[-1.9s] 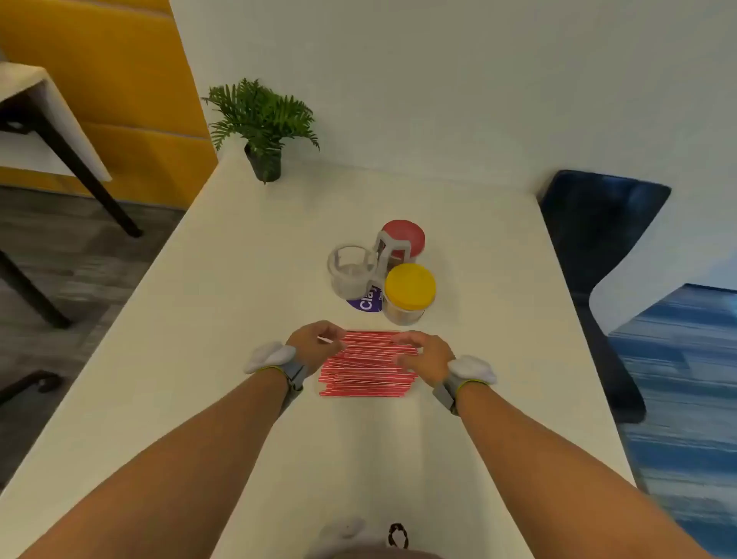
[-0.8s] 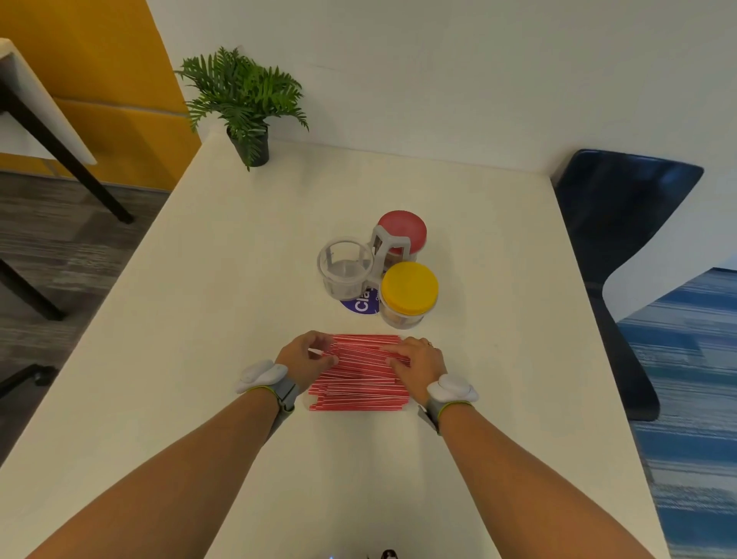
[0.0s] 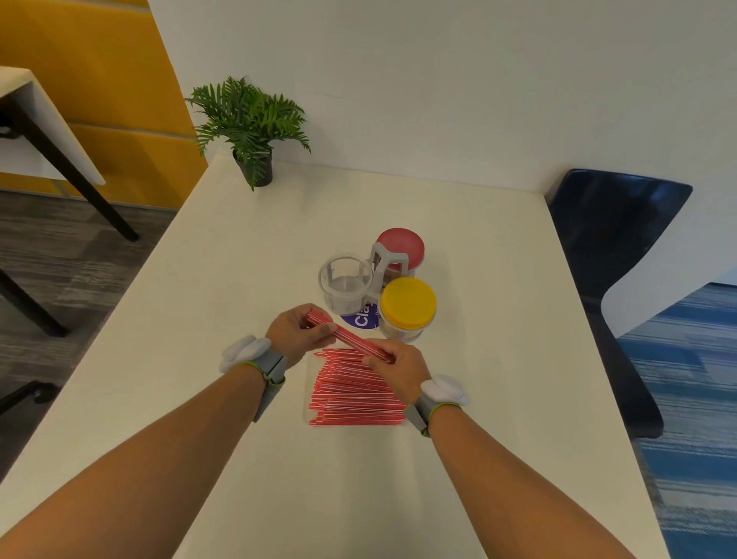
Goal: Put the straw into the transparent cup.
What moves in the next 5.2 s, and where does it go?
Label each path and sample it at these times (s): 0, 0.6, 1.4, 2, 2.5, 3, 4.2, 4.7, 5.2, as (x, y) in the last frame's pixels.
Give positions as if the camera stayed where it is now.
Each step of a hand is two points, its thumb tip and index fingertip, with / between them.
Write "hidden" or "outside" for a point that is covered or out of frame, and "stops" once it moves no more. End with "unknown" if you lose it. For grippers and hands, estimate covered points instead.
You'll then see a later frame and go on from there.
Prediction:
bunch of red straws: (349, 337) (319, 269) (335, 282) (335, 282) (335, 282) (335, 282) hidden hidden hidden
bunch of red straws: hidden hidden hidden (356, 355) (330, 308) (326, 266) hidden hidden hidden
bunch of red straws: hidden hidden hidden hidden hidden hidden (344, 292) (317, 234) (330, 265)
single red straw: hidden hidden hidden hidden hidden hidden hidden (306, 239) (301, 298)
left hand: (327, 323)/(326, 321) (311, 261)/(309, 261) (318, 302)/(312, 296) (343, 352)/(345, 349) (302, 306)/(309, 294) (311, 259)/(313, 255) (328, 373)/(325, 363) (335, 388)/(332, 360) (335, 382)/(334, 365)
right hand: (366, 359)/(365, 339) (375, 384)/(372, 362) (377, 370)/(372, 363) (363, 363)/(358, 350) (375, 398)/(387, 361) (378, 385)/(375, 370) (355, 306)/(353, 300) (326, 248)/(323, 256) (335, 274)/(333, 269)

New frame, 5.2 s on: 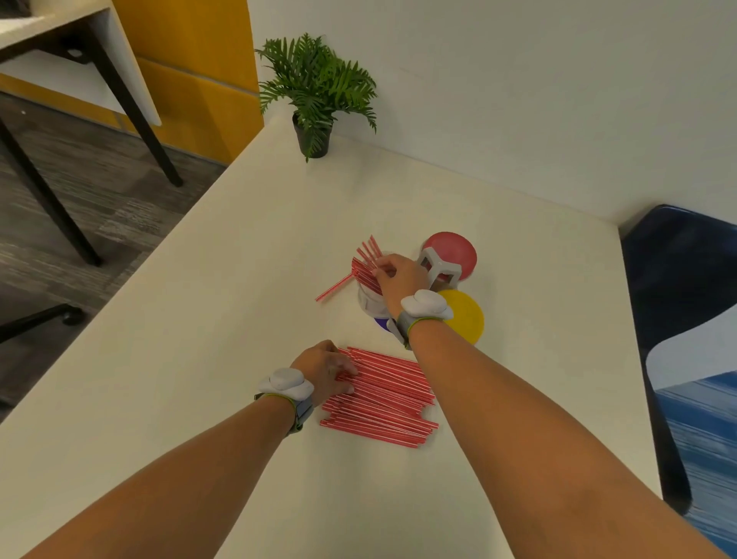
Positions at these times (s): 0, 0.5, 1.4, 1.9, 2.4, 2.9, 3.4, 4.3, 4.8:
single red straw: (336, 287) (336, 287) (336, 286) (335, 295) (310, 267) (370, 261) hidden hidden hidden
bunch of red straws: hidden hidden hidden hidden (382, 356) (387, 350) (377, 241) (374, 276) hidden
left hand: (354, 385)/(356, 366) (328, 315)/(317, 300) (316, 298)/(312, 296) (310, 306)/(308, 304) (284, 258)/(288, 260) (360, 241)/(361, 239) (341, 307)/(336, 303) (359, 382)/(366, 366) (359, 375)/(362, 366)
right hand: (378, 271)/(376, 264) (380, 292)/(381, 278) (381, 386)/(377, 362) (385, 379)/(380, 365) (387, 364)/(382, 354) (388, 354)/(385, 343) (378, 244)/(376, 236) (381, 295)/(379, 275) (387, 408)/(388, 377)

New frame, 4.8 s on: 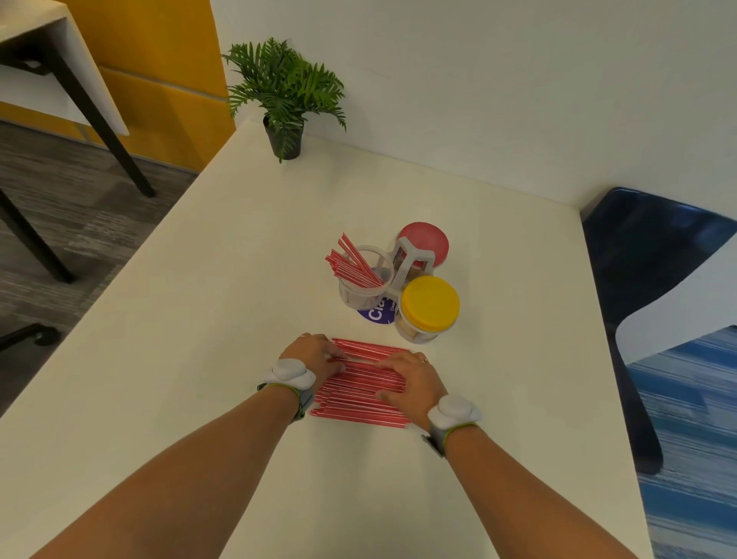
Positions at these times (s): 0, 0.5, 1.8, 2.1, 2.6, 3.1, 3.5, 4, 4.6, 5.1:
bunch of red straws: (366, 361) (365, 357) (355, 266) (356, 270) hidden hidden hidden hidden hidden hidden
bunch of red straws: hidden hidden hidden (366, 367) (366, 258) (349, 240) (354, 254) hidden hidden hidden
bunch of red straws: hidden hidden hidden hidden hidden hidden hidden (359, 372) (365, 352) (357, 331)
left hand: (345, 363)/(347, 355) (346, 348)/(349, 342) (348, 255)/(349, 250) (353, 251)/(349, 239) (320, 341)/(322, 334) (345, 385)/(347, 352) (342, 375)/(349, 359) (338, 371)/(343, 358) (351, 345)/(346, 330) (349, 315)/(346, 303)
right hand: (374, 392)/(373, 363) (383, 367)/(375, 356) (364, 380)/(364, 369) (370, 372)/(366, 362) (368, 265)/(366, 257) (349, 246)/(346, 244) (358, 266)/(360, 252) (372, 389)/(371, 369) (385, 368)/(381, 356) (377, 351)/(372, 338)

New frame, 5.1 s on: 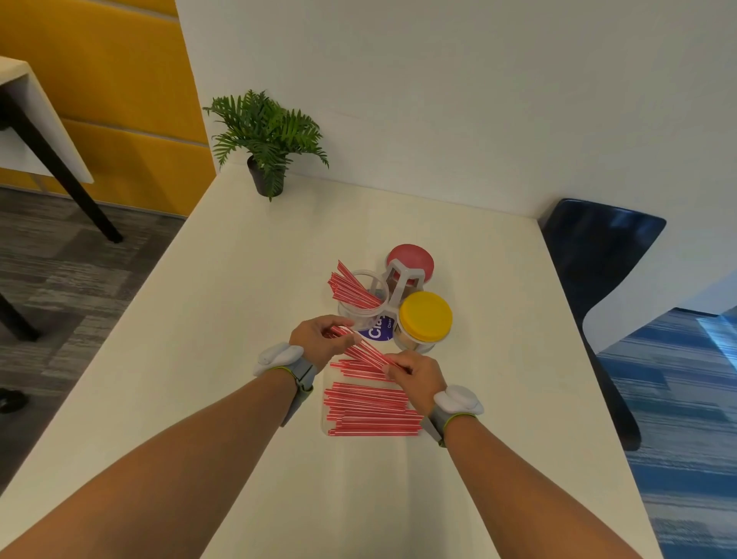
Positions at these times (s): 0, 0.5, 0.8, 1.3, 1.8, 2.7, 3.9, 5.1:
bunch of red straws: (365, 349) (367, 343) (359, 271) (350, 281) (358, 288) hidden hidden hidden
bunch of red straws: hidden hidden hidden hidden (363, 388) (363, 269) hidden hidden
single red straw: hidden hidden hidden hidden (364, 305) (365, 352) (361, 348) (377, 363)
left hand: (357, 335)/(352, 325) (361, 322)/(354, 316) (350, 256)/(347, 246) (341, 264)/(338, 262) (354, 265)/(348, 254) (336, 366)/(329, 350) (339, 346)/(336, 344) (351, 400)/(355, 379)
right hand: (386, 366)/(379, 355) (390, 363)/(381, 352) (381, 388)/(380, 367) (376, 415)/(371, 384) (377, 393)/(371, 380) (375, 286)/(372, 280) (374, 355)/(372, 345) (389, 432)/(389, 403)

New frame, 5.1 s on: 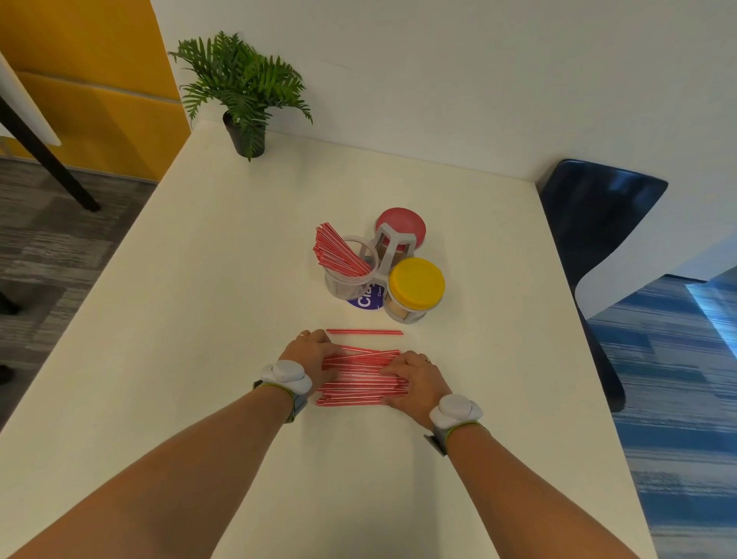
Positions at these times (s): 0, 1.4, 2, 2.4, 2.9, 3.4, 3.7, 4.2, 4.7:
bunch of red straws: hidden (372, 349) (348, 302) (334, 244) (347, 254) hidden hidden hidden hidden
bunch of red straws: hidden hidden hidden hidden (353, 358) (357, 337) (350, 252) (320, 235) (340, 245)
left hand: (339, 369)/(344, 347) (345, 334)/(341, 331) (322, 282)/(326, 277) (319, 232)/(315, 228) (337, 255)/(336, 254) (298, 235)/(298, 237) (304, 296)/(303, 292) (333, 333)/(332, 320) (335, 326)/(335, 325)
right hand: (378, 399)/(378, 370) (386, 356)/(381, 347) (376, 360)/(374, 337) (370, 381)/(363, 340) (369, 363)/(361, 352) (372, 345)/(366, 338) (365, 273)/(362, 263) (336, 250)/(335, 242) (346, 261)/(342, 243)

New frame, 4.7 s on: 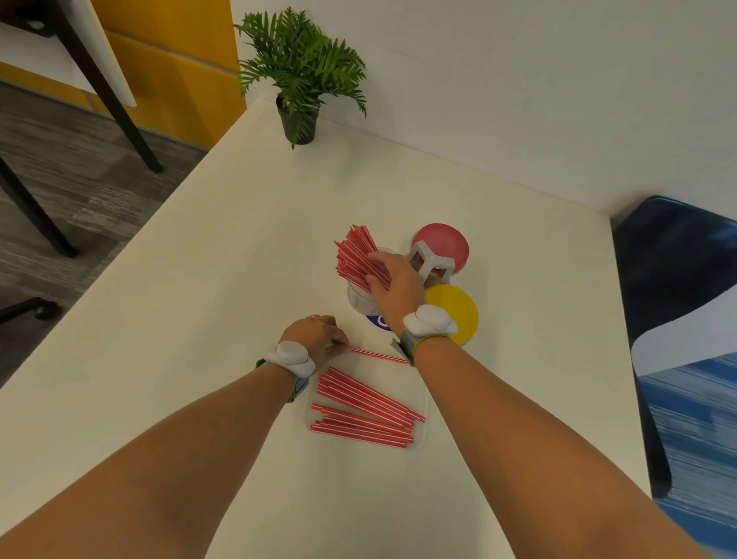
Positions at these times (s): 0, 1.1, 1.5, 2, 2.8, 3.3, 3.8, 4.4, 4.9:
single red straw: (379, 355) (342, 249) (368, 276) hidden hidden hidden hidden hidden hidden
bunch of red straws: hidden (357, 385) (359, 386) (358, 384) (380, 244) (363, 239) (361, 256) hidden hidden
bunch of red straws: hidden hidden hidden hidden (369, 401) (372, 404) (372, 393) (370, 400) (362, 376)
left hand: (346, 343)/(347, 342) (313, 228)/(315, 227) (353, 253)/(352, 251) (315, 258)/(309, 247) (338, 401)/(352, 365) (342, 388)/(346, 379) (342, 386)/(348, 369) (334, 382)/(336, 373) (343, 365)/(341, 359)
right hand: (370, 276)/(370, 255) (369, 412)/(367, 378) (375, 399)/(369, 383) (376, 394)/(371, 384) (386, 266)/(380, 254) (368, 257)/(366, 249) (364, 266)/(367, 252) (376, 320)/(383, 300) (385, 389)/(375, 379)

